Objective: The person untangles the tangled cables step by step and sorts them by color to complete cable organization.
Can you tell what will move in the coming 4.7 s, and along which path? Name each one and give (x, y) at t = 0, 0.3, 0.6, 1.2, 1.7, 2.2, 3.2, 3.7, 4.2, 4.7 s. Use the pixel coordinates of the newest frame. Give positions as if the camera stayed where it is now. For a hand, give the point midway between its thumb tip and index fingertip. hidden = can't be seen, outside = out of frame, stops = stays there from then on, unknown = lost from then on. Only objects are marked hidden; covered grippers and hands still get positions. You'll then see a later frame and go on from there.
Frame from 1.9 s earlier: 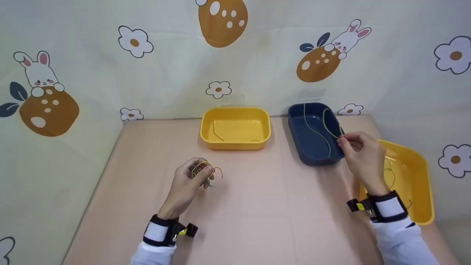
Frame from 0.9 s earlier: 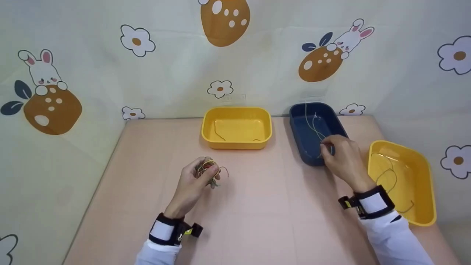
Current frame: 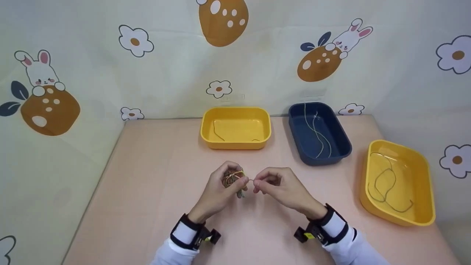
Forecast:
tangled bundle of colored cables: (234, 180) (235, 181) (233, 182) (225, 181) (223, 185) (220, 181) (214, 170) (217, 174) (217, 174) (221, 178)
red cable: (250, 180) (252, 180) (251, 182) (255, 171) (261, 171) (263, 169) (263, 164) (266, 166) (269, 165) (272, 165)
left hand: (243, 178) (245, 183) (244, 184) (234, 181) (233, 189) (229, 184) (220, 168) (224, 174) (224, 174) (229, 180)
right hand: (251, 185) (251, 186) (254, 184) (270, 173) (282, 165) (288, 162) (296, 161) (300, 160) (304, 156) (307, 154)

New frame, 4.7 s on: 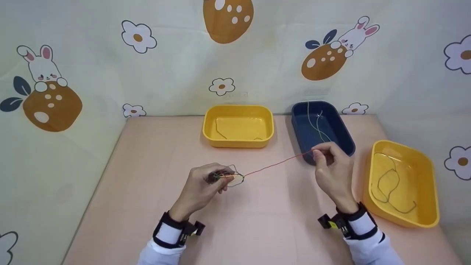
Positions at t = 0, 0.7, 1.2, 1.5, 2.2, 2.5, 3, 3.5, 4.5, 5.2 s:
tangled bundle of colored cables: (224, 176) (228, 172) (233, 175) (234, 174) (233, 174) (232, 174) (234, 175) (234, 177) (234, 177) (216, 166)
red cable: (275, 164) (260, 175) (256, 177) (258, 175) (258, 177) (260, 177) (263, 179) (265, 181) (268, 177) (277, 174)
yellow cable: hidden hidden hidden hidden hidden hidden hidden hidden (236, 190) (224, 177)
left hand: (231, 179) (233, 173) (241, 176) (243, 175) (240, 174) (238, 173) (238, 173) (238, 177) (233, 176) (214, 165)
right hand: (311, 153) (265, 174) (255, 181) (256, 179) (256, 181) (257, 181) (261, 182) (263, 185) (266, 182) (272, 176)

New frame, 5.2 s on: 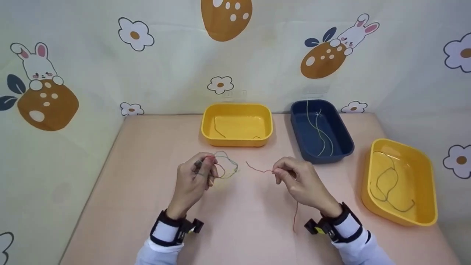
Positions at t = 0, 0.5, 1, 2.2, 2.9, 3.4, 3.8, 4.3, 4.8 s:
tangled bundle of colored cables: (215, 165) (183, 163) (183, 165) (200, 167) (225, 164) (220, 163) (208, 162) (191, 158) (221, 180)
red cable: (276, 173) (282, 156) (257, 130) (241, 139) (249, 137) stops
yellow cable: (223, 176) (193, 174) (193, 176) (208, 182) (234, 183) (236, 180) (246, 170) (265, 167) (282, 155)
left hand: (213, 164) (180, 160) (179, 162) (195, 163) (223, 161) (217, 159) (205, 158) (187, 154) (221, 170)
right hand: (271, 175) (287, 147) (260, 124) (244, 134) (234, 185) (248, 184) (262, 183) (281, 175) (285, 169)

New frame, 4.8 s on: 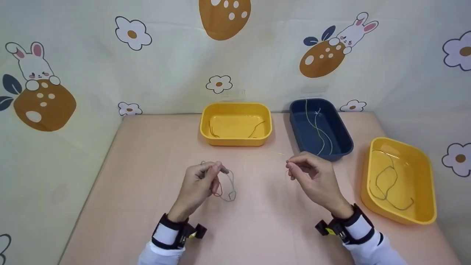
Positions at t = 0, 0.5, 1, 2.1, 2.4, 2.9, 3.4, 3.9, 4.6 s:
tangled bundle of colored cables: (220, 180) (234, 182) (224, 179) (209, 174) (212, 172) (217, 173) (235, 168) (243, 169) (229, 172)
yellow cable: (282, 155) (265, 160) (265, 171) (318, 111) (320, 112) (316, 125) (305, 132) stops
left hand: (221, 170) (240, 176) (230, 172) (213, 168) (214, 166) (220, 167) (233, 165) (244, 166) (230, 167)
right hand: (285, 169) (282, 172) (292, 184) (329, 128) (330, 129) (333, 132) (296, 148) (259, 182) (278, 174)

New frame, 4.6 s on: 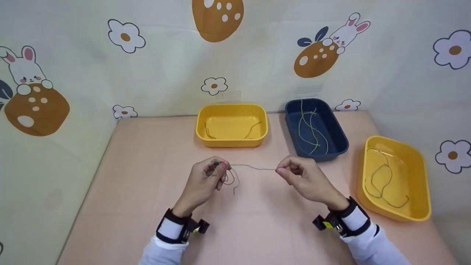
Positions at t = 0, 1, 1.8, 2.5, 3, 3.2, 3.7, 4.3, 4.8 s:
tangled bundle of colored cables: (225, 174) (207, 174) (206, 172) (212, 172) (219, 169) (223, 170) (238, 172) (242, 174) (238, 180)
green cable: (254, 168) (288, 168) (380, 140) (388, 153) (394, 168) stops
green cable: (238, 181) (221, 177) (219, 178) (225, 179) (233, 173) (237, 173) (250, 175) (252, 176) (255, 172)
left hand: (227, 169) (207, 169) (207, 168) (214, 167) (219, 164) (224, 165) (241, 169) (243, 171) (240, 178)
right hand: (274, 175) (304, 168) (391, 162) (412, 179) (403, 172) (359, 167) (255, 186) (252, 187) (264, 176)

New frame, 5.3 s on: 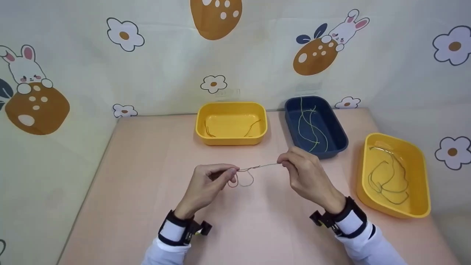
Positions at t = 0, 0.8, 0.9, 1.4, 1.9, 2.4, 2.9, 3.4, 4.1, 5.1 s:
tangled bundle of colored cables: (235, 177) (211, 165) (210, 165) (199, 161) (204, 158) (206, 157) (207, 159) (208, 159) (211, 160) (245, 171)
green cable: (258, 166) (248, 167) (247, 169) (247, 167) (317, 155) (404, 164) (404, 168) (406, 164) (398, 168) (398, 168)
left hand: (234, 173) (215, 162) (211, 160) (197, 157) (201, 158) (201, 156) (203, 159) (204, 159) (207, 161) (241, 171)
right hand: (279, 165) (283, 177) (283, 180) (289, 181) (321, 171) (420, 171) (426, 190) (434, 183) (401, 188) (279, 171)

